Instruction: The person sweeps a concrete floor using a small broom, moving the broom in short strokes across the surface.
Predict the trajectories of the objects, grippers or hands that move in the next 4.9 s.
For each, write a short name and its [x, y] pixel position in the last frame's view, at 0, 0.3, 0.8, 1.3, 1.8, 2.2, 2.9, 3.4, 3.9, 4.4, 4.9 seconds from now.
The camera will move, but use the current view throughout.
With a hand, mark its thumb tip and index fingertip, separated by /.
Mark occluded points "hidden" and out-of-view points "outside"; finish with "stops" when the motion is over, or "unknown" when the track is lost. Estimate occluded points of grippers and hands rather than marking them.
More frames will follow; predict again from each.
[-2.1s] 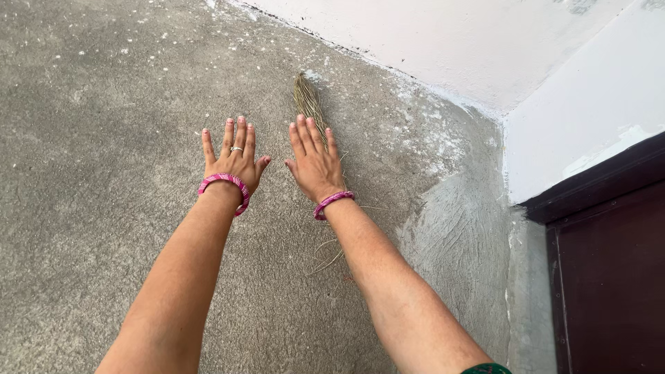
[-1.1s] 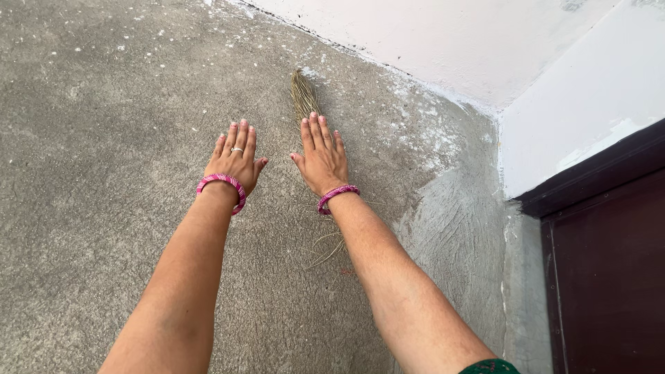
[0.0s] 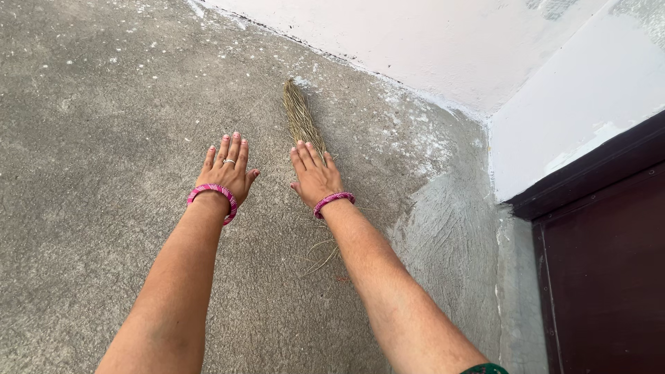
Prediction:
straw hand broom: [323, 177] [323, 177] [323, 177] [332, 183] [338, 187] [377, 182] [488, 209] [490, 214] [424, 193] [514, 183] [514, 195]
left hand: [256, 169]/[245, 141] [256, 170]/[245, 144] [255, 185]/[244, 160] [262, 200]/[252, 177] [269, 190]/[258, 165] [291, 182]/[279, 155] [357, 183]/[349, 156] [389, 190]/[384, 166] [372, 186]/[366, 162] [389, 163]/[381, 139] [392, 171]/[387, 147]
right hand: [291, 184]/[294, 149] [295, 182]/[302, 147] [320, 207]/[344, 182] [346, 220]/[350, 209] [340, 215]/[348, 200] [366, 202]/[380, 192] [466, 228]/[477, 228] [465, 228]/[476, 229] [405, 215]/[414, 204] [492, 200]/[505, 200] [494, 216]/[505, 211]

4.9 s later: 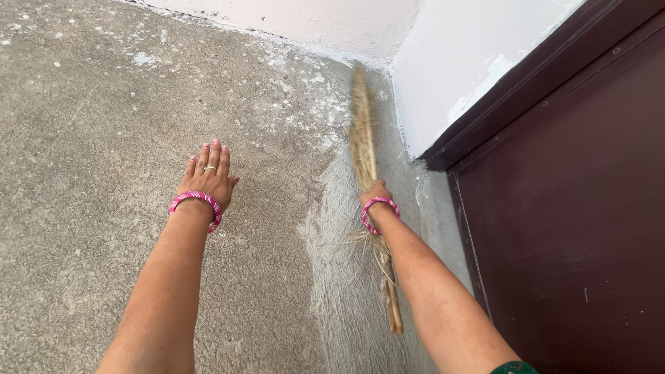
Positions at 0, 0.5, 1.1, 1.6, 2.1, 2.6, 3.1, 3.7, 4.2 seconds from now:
straw hand broom: [368, 179] [328, 155] [334, 173] [215, 163] [321, 156] [231, 162] [86, 189] [160, 204] [1, 225]
left hand: [236, 175]/[225, 147] [213, 173]/[199, 142] [213, 172]/[201, 144] [174, 172]/[159, 141] [146, 166]/[128, 135] [111, 193]/[93, 162] [49, 209]/[28, 176] outside outside
right hand: [368, 195]/[378, 186] [322, 173]/[337, 162] [330, 186]/[343, 176] [228, 182]/[229, 165] [309, 165]/[323, 163] [236, 188]/[240, 161] [114, 223]/[108, 181] [160, 226]/[173, 202] [28, 248]/[29, 215]

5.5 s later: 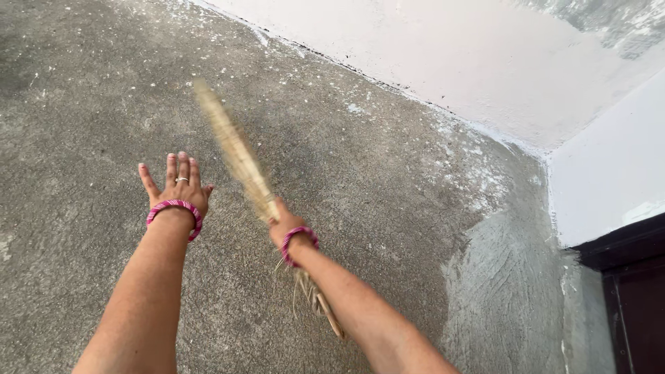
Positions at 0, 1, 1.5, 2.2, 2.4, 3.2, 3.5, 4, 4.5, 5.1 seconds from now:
straw hand broom: [266, 203] [218, 213] [280, 201] [292, 171] [301, 176] [226, 174] [300, 148] [346, 156] [282, 141] [321, 162]
left hand: [207, 183]/[193, 159] [217, 172]/[203, 146] [221, 171]/[205, 146] [206, 193]/[187, 164] [200, 194]/[181, 163] [181, 173]/[161, 147] [182, 166]/[158, 141] [216, 168]/[195, 145] [235, 171]/[214, 151] [226, 164]/[203, 141]
right hand: [273, 220]/[277, 196] [226, 231]/[234, 207] [282, 231]/[290, 211] [288, 184]/[303, 177] [293, 187]/[302, 181] [247, 187]/[244, 174] [301, 163]/[310, 159] [344, 168]/[349, 166] [300, 163]/[301, 153] [322, 183]/[325, 177]

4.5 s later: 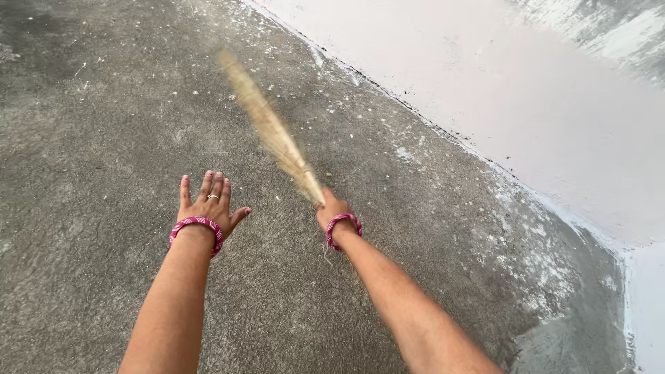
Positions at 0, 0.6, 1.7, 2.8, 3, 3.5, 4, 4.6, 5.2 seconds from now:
straw hand broom: [302, 177] [340, 202] [349, 178] [317, 186] [305, 198] [188, 222] [273, 224] [139, 230] [201, 236]
left hand: [246, 207]/[228, 180] [238, 198]/[217, 169] [215, 203]/[193, 175] [189, 200]/[184, 168] [188, 218]/[186, 182] [136, 212]/[152, 182] [130, 230]/[139, 199] [114, 221]/[120, 187] [86, 224]/[94, 190]
right hand: [318, 203]/[321, 191] [338, 225]/[342, 219] [331, 187]/[343, 188] [301, 216]/[320, 195] [295, 224]/[307, 206] [211, 257]/[214, 226] [269, 258]/[275, 249] [167, 268]/[174, 251] [206, 269]/[214, 255]

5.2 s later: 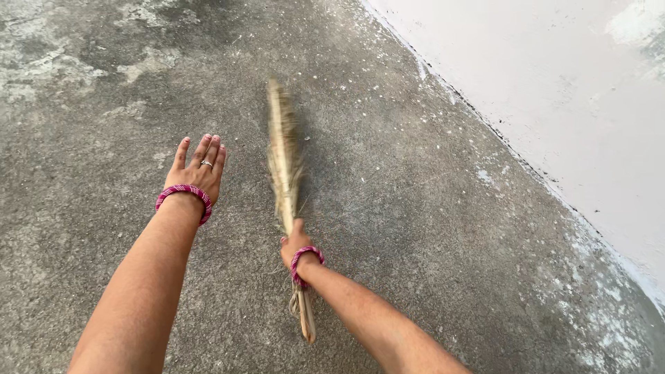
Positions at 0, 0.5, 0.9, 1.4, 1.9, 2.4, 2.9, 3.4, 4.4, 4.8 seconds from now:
straw hand broom: [288, 208] [271, 189] [281, 213] [268, 192] [238, 188] [314, 165] [249, 131] [398, 180] [334, 139] [362, 154]
left hand: [211, 171]/[223, 145] [205, 164]/[218, 139] [187, 163]/[215, 139] [206, 163]/[220, 136] [207, 151]/[198, 120] [211, 152]/[211, 121] [209, 159]/[205, 130] [215, 158]/[207, 128] [215, 147]/[198, 115] [226, 145]/[212, 115]
right hand: [284, 238]/[294, 228] [269, 215]/[278, 209] [275, 237]/[287, 232] [263, 212]/[274, 210] [248, 212]/[257, 202] [296, 175]/[310, 171] [253, 153]/[265, 140] [362, 179]/[368, 189] [321, 164]/[335, 145] [342, 172]/[360, 160]

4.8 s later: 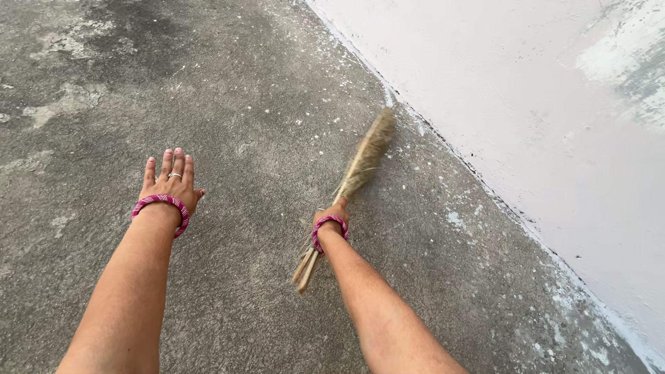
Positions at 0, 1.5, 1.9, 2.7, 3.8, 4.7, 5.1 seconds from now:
straw hand broom: [344, 194] [274, 175] [294, 159] [321, 168] [324, 147] [320, 169] [238, 166]
left hand: [202, 187]/[188, 156] [215, 176]/[201, 143] [229, 168]/[215, 134] [264, 175]/[258, 143] [242, 175]/[234, 142] [230, 176]/[221, 144] [221, 168]/[211, 136]
right hand: [324, 213]/[342, 201] [274, 206]/[282, 176] [279, 197]/[302, 176] [326, 204]/[336, 192] [326, 183]/[343, 166] [325, 197]/[332, 179] [263, 197]/[259, 176]

